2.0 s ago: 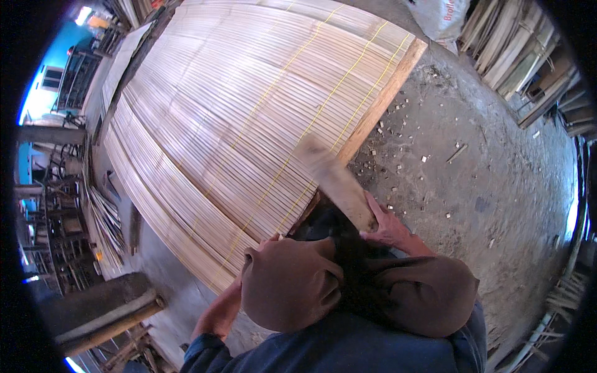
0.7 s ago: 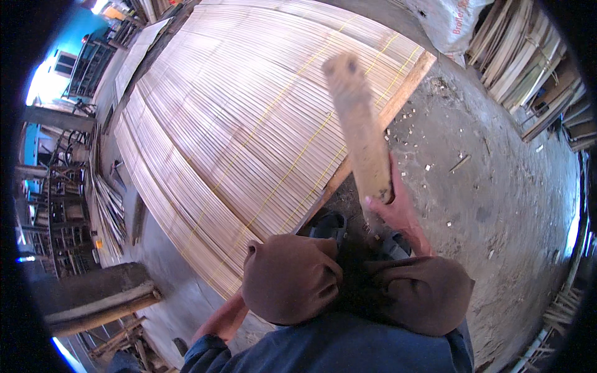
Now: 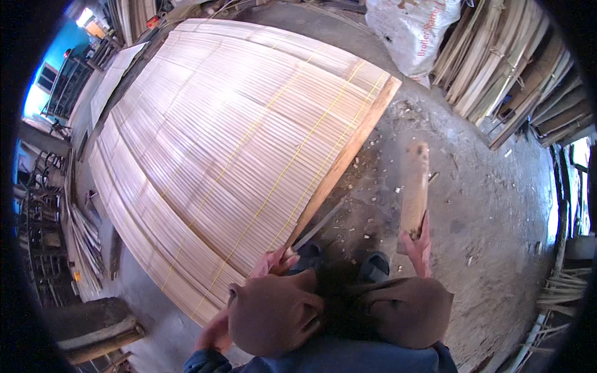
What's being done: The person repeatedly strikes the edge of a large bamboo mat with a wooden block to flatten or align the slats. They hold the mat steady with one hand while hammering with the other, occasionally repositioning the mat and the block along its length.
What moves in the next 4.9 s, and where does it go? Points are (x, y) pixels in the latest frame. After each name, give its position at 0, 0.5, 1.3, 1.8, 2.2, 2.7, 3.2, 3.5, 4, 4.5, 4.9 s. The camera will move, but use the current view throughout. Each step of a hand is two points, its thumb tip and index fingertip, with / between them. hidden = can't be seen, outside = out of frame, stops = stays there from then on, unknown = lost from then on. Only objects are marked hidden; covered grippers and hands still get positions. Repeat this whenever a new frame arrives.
bamboo slat mat: (229, 149) (229, 149) (229, 149) (223, 175) (207, 167) (217, 178) (216, 175) (225, 160) (237, 146) (246, 141) (242, 138)
thick bamboo striking block: (414, 194) (399, 171) (416, 169) stops
long knife with wooden handle: (312, 230) (351, 227) (347, 230) stops
long wooden plank: (348, 156) (348, 156) (348, 156) (348, 156) (348, 156) (348, 156) (348, 156) (348, 156) (348, 156) (348, 156) (335, 128)
left hand: (296, 256)/(288, 258) (337, 244)/(330, 232) (239, 297)/(216, 292) (250, 296)/(230, 280) (251, 296)/(229, 282) (245, 291)/(232, 275) (230, 302)/(225, 282) (221, 293)/(218, 276) (225, 290)/(226, 273) (265, 291)/(243, 270) (275, 267)/(262, 242)
right hand: (404, 233)/(428, 210) (413, 215)/(425, 186) (315, 207)/(311, 208) (312, 196)/(309, 205) (302, 184)/(303, 187) (326, 136)/(323, 137) (422, 82)/(417, 60) (404, 139)/(405, 117) (365, 91)/(369, 98) (402, 116)/(408, 118) (386, 94)/(385, 99)

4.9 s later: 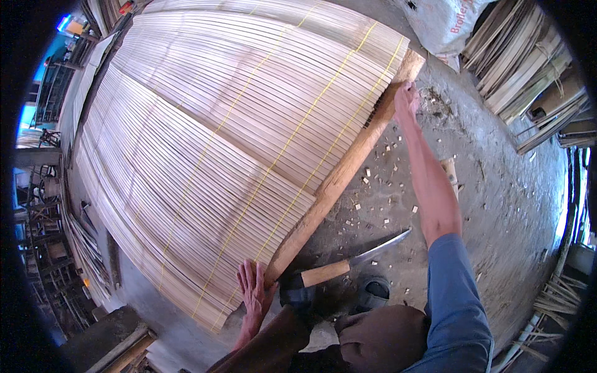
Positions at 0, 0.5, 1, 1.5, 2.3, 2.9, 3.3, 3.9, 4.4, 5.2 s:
bamboo slat mat: (224, 140) (218, 147) (220, 131) (217, 133) (212, 136) (223, 131) (222, 136) (164, 163) (213, 145) (213, 145)
thick bamboo striking block: (451, 179) (451, 179) (451, 179) (451, 179) (451, 179) (451, 179) (451, 179) (451, 179) (443, 208) (416, 219)
long knife with wooden handle: (354, 262) (354, 262) (354, 262) (354, 262) (354, 262) (354, 262) (354, 262) (354, 262) (356, 259) (293, 211)
left hand: (274, 286)/(258, 265) (273, 279)/(256, 260) (288, 225)/(260, 203) (286, 219)/(261, 199) (306, 223)/(285, 198) (292, 198)/(275, 174) (298, 185)/(279, 162) (298, 191)/(284, 167) (334, 275)/(329, 253) (286, 230)/(283, 232)
right hand: (406, 81)/(404, 85) (365, 130)/(362, 131) (326, 181)/(328, 178) (360, 137)/(357, 145) (408, 84)/(412, 79) (371, 93)/(390, 99) (374, 86)/(390, 94) (384, 139)/(389, 127) (432, 249)/(460, 229) (396, 243)/(414, 225)

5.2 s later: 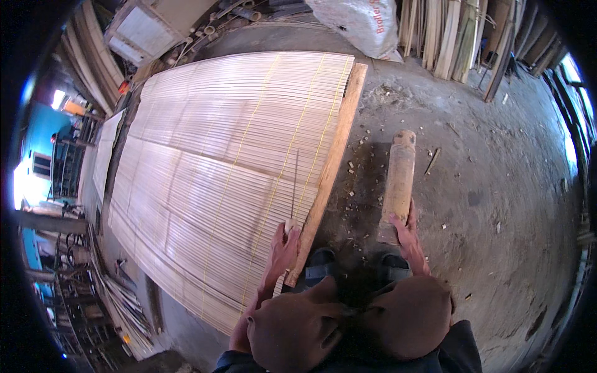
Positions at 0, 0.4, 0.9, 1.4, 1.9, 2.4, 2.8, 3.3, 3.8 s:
thick bamboo striking block: (398, 186) (392, 182) (389, 182) (392, 172) (364, 122) (383, 161) (416, 52) (374, 138) (383, 167)
long knife with wooden handle: (294, 205) (316, 150) (322, 150) (320, 155) (322, 158) (322, 157) (317, 161) (317, 164) (321, 164)
left hand: (295, 227)/(295, 231) (316, 163)/(311, 172) (321, 161)/(315, 170) (318, 169)/(311, 176) (320, 172)/(310, 175) (321, 173)/(309, 176) (313, 176)/(305, 178) (317, 180)/(307, 185) (319, 177)/(312, 184)
right hand: (393, 215)/(407, 198) (390, 211)/(404, 198) (383, 210)/(399, 195) (380, 209)/(405, 185) (370, 158)/(392, 120) (373, 192)/(388, 169) (390, 131)/(427, 95) (375, 181)/(390, 151) (374, 198)/(388, 181)

